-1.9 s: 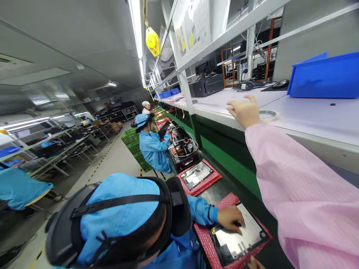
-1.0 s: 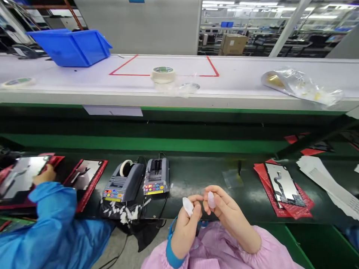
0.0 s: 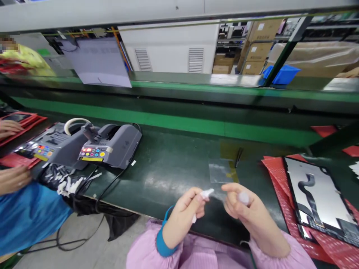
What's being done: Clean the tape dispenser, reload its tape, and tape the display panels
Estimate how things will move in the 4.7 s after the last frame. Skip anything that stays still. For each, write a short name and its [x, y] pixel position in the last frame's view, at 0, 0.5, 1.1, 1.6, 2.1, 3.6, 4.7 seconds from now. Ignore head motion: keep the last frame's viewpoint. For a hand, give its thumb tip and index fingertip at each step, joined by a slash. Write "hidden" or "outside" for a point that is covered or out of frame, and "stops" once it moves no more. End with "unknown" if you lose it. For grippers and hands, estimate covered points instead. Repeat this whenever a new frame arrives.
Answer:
small clear dropper bottle: [243, 198] [218, 200] [201, 199] [203, 193] [196, 192] [202, 195] [179, 193]
white cleaning wipe: [205, 195] [183, 204] [191, 206] [190, 202] [192, 195] [189, 197] [191, 203]
left hand: [203, 196]/[206, 205] [193, 201]/[195, 203] [189, 207]/[203, 199] [189, 202]/[188, 203] [191, 208]/[188, 210] [192, 199]/[195, 205] [194, 204]/[195, 215]
right hand: [231, 203]/[222, 197] [224, 205]/[218, 190] [210, 212]/[205, 196] [218, 204]/[220, 195] [188, 200]/[197, 199] [208, 205]/[208, 193] [193, 206]/[200, 205]

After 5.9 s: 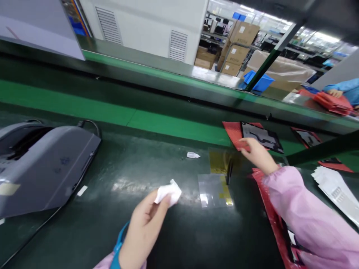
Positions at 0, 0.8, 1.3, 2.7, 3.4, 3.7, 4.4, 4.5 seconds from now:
small clear dropper bottle: [193, 155] hidden hidden hidden [194, 153] [175, 159] stops
white cleaning wipe: [169, 194] [198, 161] [183, 164] [153, 166] [163, 170] stops
display panel on red bubble sleeve: [256, 137] [255, 132] outside [276, 196] stops
left hand: [173, 195]/[175, 197] [192, 163]/[197, 157] [183, 163]/[182, 164] [151, 160]/[157, 159] [162, 166]/[168, 165] [162, 167]/[167, 168] [163, 170]/[168, 167] [164, 170]/[169, 167]
right hand: [243, 150]/[239, 144] [277, 130]/[278, 120] outside outside [184, 157]/[189, 149] [165, 162]/[163, 159] [169, 160]/[169, 161] [169, 159]/[170, 161]

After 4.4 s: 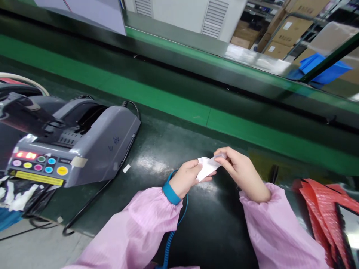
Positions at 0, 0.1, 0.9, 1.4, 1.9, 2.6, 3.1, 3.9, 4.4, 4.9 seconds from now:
small clear dropper bottle: [219, 158] [220, 158] [218, 160] [216, 162] [217, 160] [215, 160] [218, 161] [231, 154] [220, 156] [221, 158]
white cleaning wipe: [206, 168] [208, 168] [207, 169] [209, 170] [209, 169] [204, 165] [204, 160] [205, 163] [205, 163] [207, 167]
left hand: [208, 165]/[212, 164] [208, 166]/[212, 163] [205, 165]/[214, 164] [210, 167]/[214, 167] [212, 165]/[214, 166] [215, 165]/[210, 162] [215, 165]/[209, 164] [202, 161]/[210, 160] [203, 161]/[210, 160] [206, 164]/[214, 162]
right hand: [216, 157]/[215, 157] [217, 157]/[216, 157] [214, 157]/[215, 161] [213, 157]/[223, 166] [215, 155]/[219, 162] [220, 159]/[210, 157] [218, 167]/[215, 157] [222, 157]/[221, 151] [217, 159]/[216, 154] [218, 158]/[221, 155]

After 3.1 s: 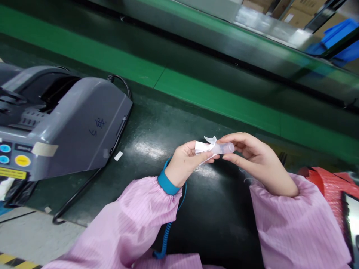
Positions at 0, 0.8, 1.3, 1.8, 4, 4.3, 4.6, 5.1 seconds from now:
small clear dropper bottle: [223, 149] [240, 141] [225, 143] [227, 145] hidden [230, 137] [220, 142] [233, 135]
white cleaning wipe: [206, 147] [207, 150] [206, 151] [209, 155] [212, 154] [208, 150] [205, 151] [196, 154]
left hand: [220, 154]/[212, 151] [203, 149]/[212, 147] [205, 148]/[213, 147] [208, 152]/[217, 149] [212, 152]/[220, 150] [205, 152]/[212, 147] [204, 152]/[212, 146] [196, 156]/[200, 152]
right hand: [224, 156]/[220, 144] [228, 144]/[228, 136] [222, 146]/[220, 140] [223, 145]/[227, 141] unknown

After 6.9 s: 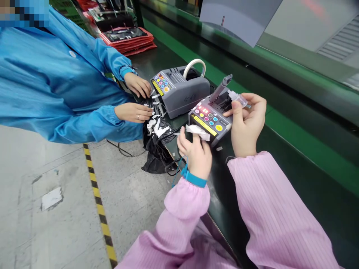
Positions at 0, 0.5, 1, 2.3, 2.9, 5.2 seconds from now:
small clear dropper bottle: [239, 99] [237, 101] [237, 101] [325, 203] [350, 217] hidden
white cleaning wipe: [198, 132] [199, 135] [205, 139] [242, 202] [251, 203] [308, 166]
left hand: [201, 144]/[202, 131] [202, 141]/[207, 140] [209, 144]/[207, 157] [249, 205]/[246, 209] [261, 210]/[257, 203] [312, 168]/[316, 164]
right hand: [235, 104]/[240, 98] [235, 104]/[239, 100] [235, 104]/[239, 102] [330, 213]/[313, 198] [358, 224]/[335, 211] unknown

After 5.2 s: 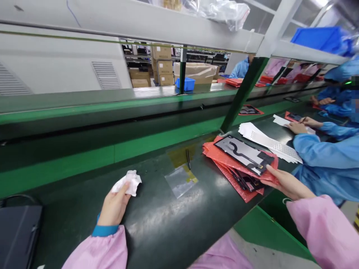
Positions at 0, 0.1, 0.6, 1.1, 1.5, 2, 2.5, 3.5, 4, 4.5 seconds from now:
small clear dropper bottle: hidden hidden hidden [125, 200] [141, 213] [156, 214] [164, 220] hidden hidden [152, 207]
white cleaning wipe: [128, 182] [128, 184] [120, 194] [122, 216] [134, 242] [141, 265] outside [115, 251] outside outside
display panel on red bubble sleeve: [243, 154] [237, 157] [237, 157] [237, 157] [237, 157] [237, 157] [237, 157] [237, 157] [237, 157] hidden
left hand: [130, 181]/[130, 175] [129, 182]/[129, 177] [123, 192]/[122, 186] [126, 209]/[126, 202] [135, 239]/[139, 222] outside/[144, 247] outside [128, 266]/[137, 234] outside/[96, 261] outside/[103, 251]
right hand: [266, 169]/[265, 170] [269, 170]/[270, 175] [259, 180]/[239, 169] unknown

